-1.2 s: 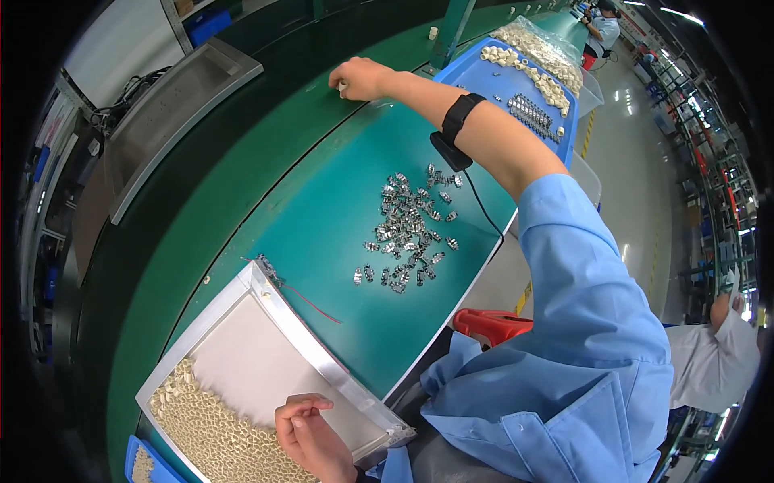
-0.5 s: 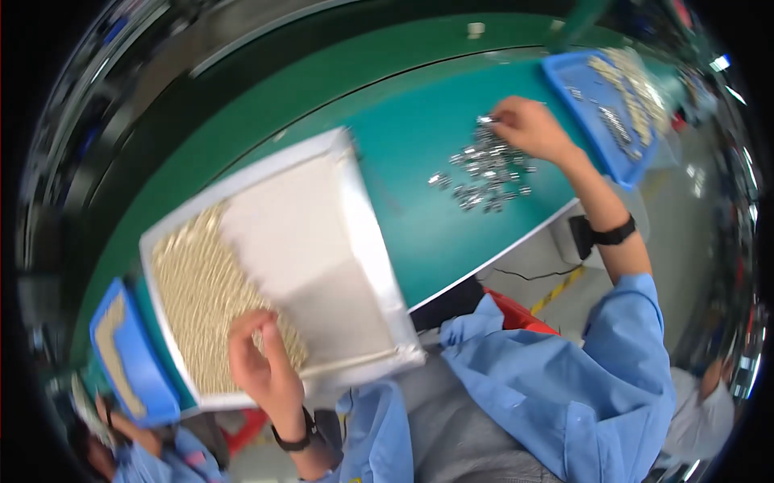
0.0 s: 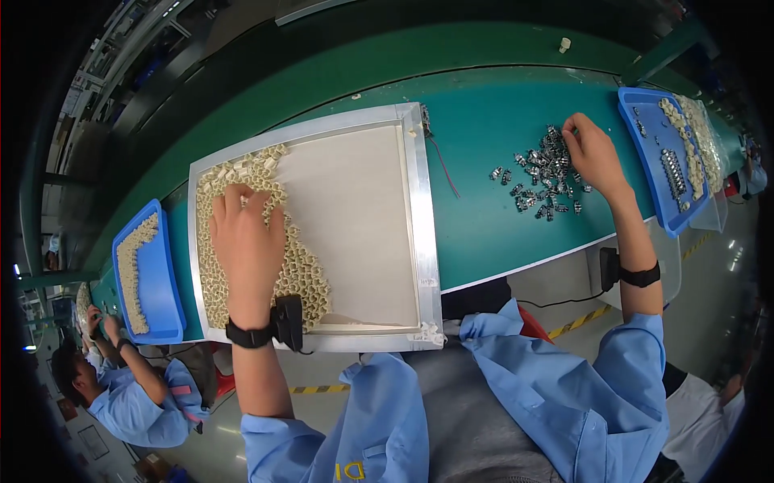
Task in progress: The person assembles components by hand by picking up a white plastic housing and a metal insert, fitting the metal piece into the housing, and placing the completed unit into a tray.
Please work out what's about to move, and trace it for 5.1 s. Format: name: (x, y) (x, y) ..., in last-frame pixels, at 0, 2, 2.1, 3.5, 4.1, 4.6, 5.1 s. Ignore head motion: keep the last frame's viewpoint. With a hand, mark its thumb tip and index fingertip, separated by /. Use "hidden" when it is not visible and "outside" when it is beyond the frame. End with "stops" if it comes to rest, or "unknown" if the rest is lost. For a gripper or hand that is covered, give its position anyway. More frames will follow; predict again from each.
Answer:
white plastic housing: hidden (356, 261) (357, 263) (292, 327) (291, 342) (293, 325) hidden
small metal insert: hidden (518, 188) (509, 193) (282, 332) (287, 347) hidden hidden
left hand: (274, 210)/(266, 198) (350, 269)/(352, 246) (353, 271)/(356, 247) (297, 325)/(273, 319) (293, 342)/(275, 341) (303, 322)/(288, 305) (367, 268)/(352, 251)
right hand: (566, 137)/(569, 132) (525, 194)/(517, 176) (517, 200)/(508, 180) (289, 337)/(300, 332) (288, 360)/(305, 351) (323, 339)/(339, 330) (686, 199)/(683, 191)

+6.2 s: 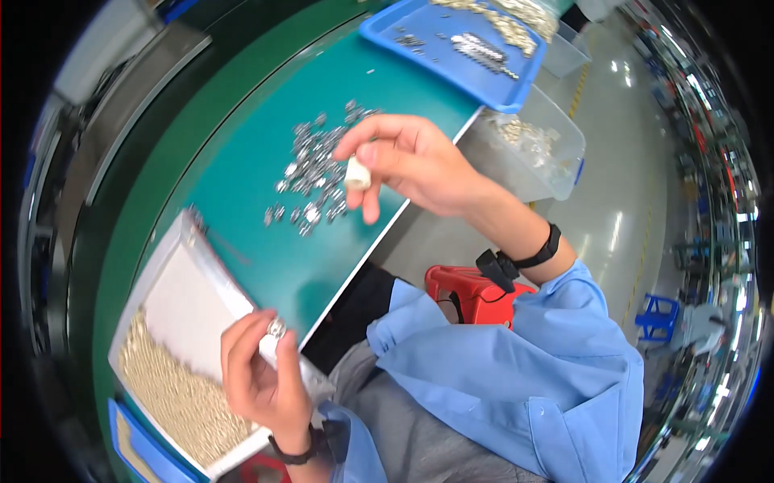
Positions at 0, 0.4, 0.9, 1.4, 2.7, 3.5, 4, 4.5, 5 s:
white plastic housing: (275, 331) (268, 370) (269, 378) hidden (320, 23) hidden hidden hidden hidden
small metal insert: (278, 327) (267, 367) hidden hidden hidden hidden hidden hidden hidden
white plastic cap: (358, 174) (257, 370) (264, 366) hidden (321, 20) hidden hidden hidden hidden
left hand: (281, 331)/(257, 316) (270, 365)/(245, 361) (273, 370)/(253, 366) (265, 365)/(237, 368) (207, 349)/(202, 340) (230, 344)/(215, 338) unknown
right hand: (359, 142)/(341, 163) (256, 369)/(246, 353) (262, 371)/(261, 360) (249, 365)/(256, 357) (321, 26)/(318, 21) (358, 4)/outside unknown

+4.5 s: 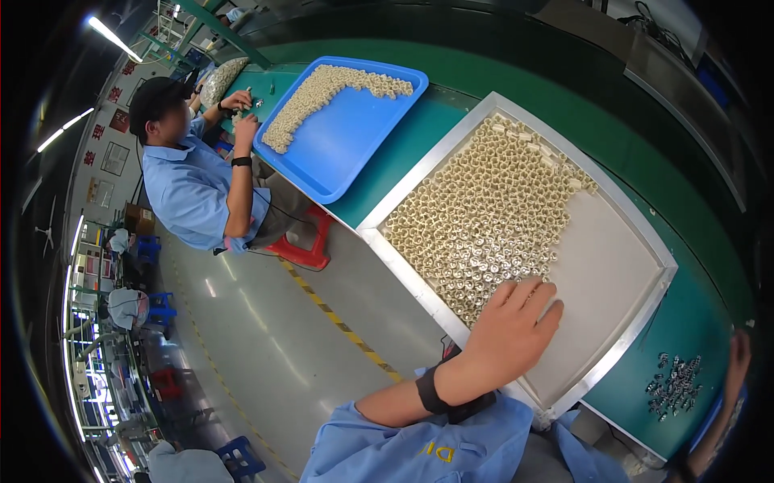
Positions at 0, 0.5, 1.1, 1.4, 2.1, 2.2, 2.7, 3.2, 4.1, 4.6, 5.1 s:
white plastic housing: hidden hidden hidden hidden hidden hidden (590, 322) (586, 323) (588, 329) (567, 329) (554, 335)
small metal insert: hidden hidden hidden hidden hidden hidden hidden hidden hidden (597, 370) (583, 354)
left hand: (550, 330)/(562, 306) (546, 312)/(548, 302) (558, 311)/(564, 300) (571, 315)/(581, 304) (581, 329)/(593, 317) (581, 329)/(594, 316) (584, 327)/(597, 309) (581, 327)/(592, 314) (585, 337)/(592, 321) (563, 339)/(571, 317) (546, 342)/(562, 314)
right hand: (734, 346)/(740, 332) (672, 382)/(680, 373) (677, 376)/(681, 381) (679, 372)/(681, 379) (682, 374)/(683, 369) stops

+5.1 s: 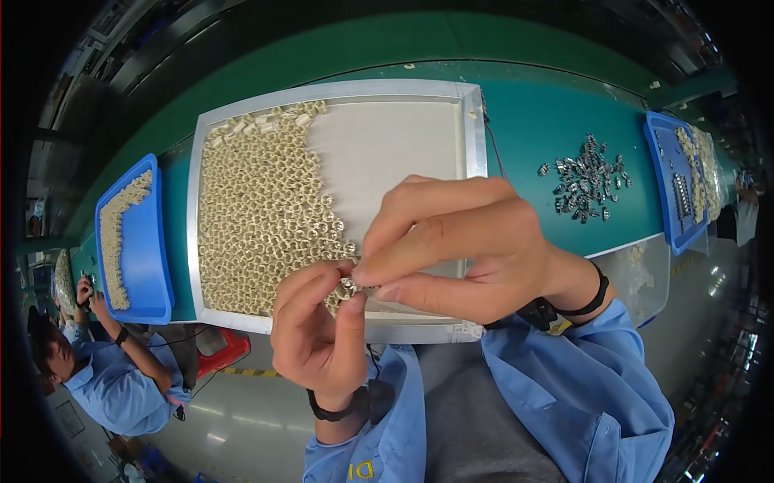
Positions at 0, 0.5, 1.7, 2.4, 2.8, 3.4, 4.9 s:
white plastic housing: (348, 285) (357, 287) (362, 290) (409, 280) (435, 274) hidden hidden
small metal insert: (366, 289) (371, 285) (372, 286) (423, 279) (447, 276) hidden hidden
left hand: (355, 294)/(327, 265) (362, 295)/(342, 261) (370, 300)/(355, 262) (393, 322)/(379, 280) (437, 297)/(432, 261) (405, 293)/(399, 257) (432, 295)/(453, 269)
right hand: (386, 293)/(370, 274) (396, 293)/(381, 279) (421, 280)/(400, 286) (429, 294)/(396, 296) (461, 280)/(436, 265) (628, 163)/(620, 152) (686, 209)/(686, 202)

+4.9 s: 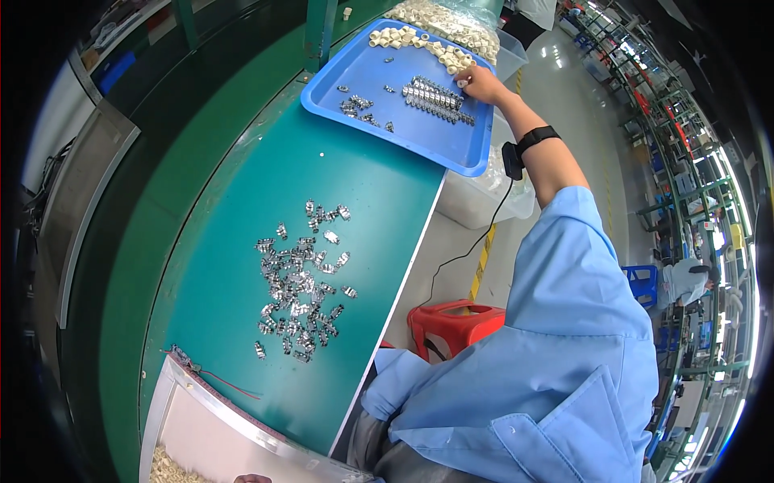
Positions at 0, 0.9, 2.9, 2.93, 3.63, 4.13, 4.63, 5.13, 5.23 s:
white plastic housing: hidden outside outside outside outside (222, 473) (182, 428) (150, 379) (125, 274)
white plastic cap: (462, 82) outside outside outside hidden hidden hidden (144, 377) (118, 266)
left hand: outside outside outside outside outside/(257, 478) outside/(254, 472) (259, 481)/(240, 467) outside/(210, 471) outside/(215, 481)
right hand: (460, 86)/(454, 78) outside outside outside outside (255, 468)/outside outside (157, 365)/(143, 357) (132, 257)/(125, 242)

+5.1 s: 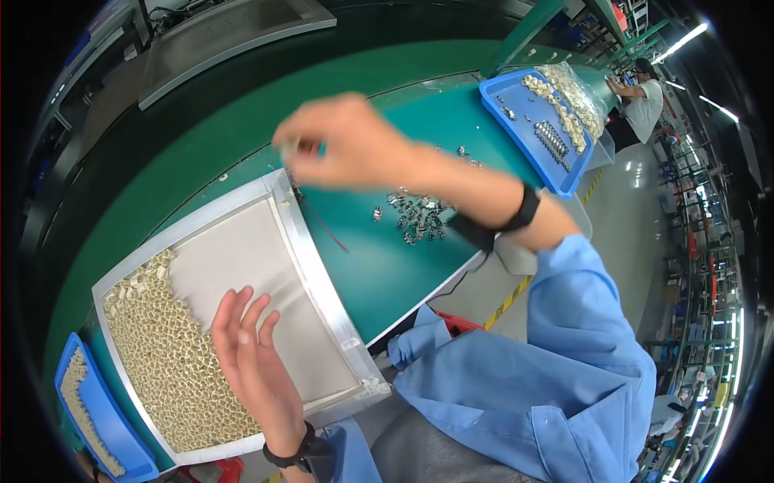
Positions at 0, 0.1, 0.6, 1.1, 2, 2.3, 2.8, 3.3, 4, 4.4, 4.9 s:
white plastic housing: (290, 152) (315, 83) (344, 72) (356, 71) hidden hidden hidden hidden hidden hidden hidden
white plastic cap: (290, 144) (317, 74) (345, 64) (358, 62) hidden hidden hidden hidden hidden hidden hidden
white plastic housing: hidden hidden hidden hidden hidden hidden (276, 343) (297, 345) (313, 362) (319, 365) (326, 364)
small metal insert: hidden hidden hidden hidden (393, 199) (381, 215) (358, 261) (334, 312) (324, 359) (326, 361) (332, 360)
left hand: (237, 328)/(235, 292) (227, 345)/(227, 310) (231, 358)/(239, 340) (235, 372)/(242, 354) (224, 360)/(213, 361) (226, 362)/(218, 364) (281, 352)/(275, 353) (302, 351)/(281, 339) (321, 361)/(298, 353) (326, 364)/(306, 355) (335, 365)/(314, 354)
right hand: (294, 156)/(284, 141) (318, 84)/(314, 72) (342, 73)/(345, 60) (426, 154)/(424, 139) (401, 200)/(402, 195) (389, 214)/(373, 204) (360, 261)/(351, 262) (345, 308)/(322, 306) (348, 352)/(334, 354) (356, 353)/(343, 354) (360, 354)/(349, 352)

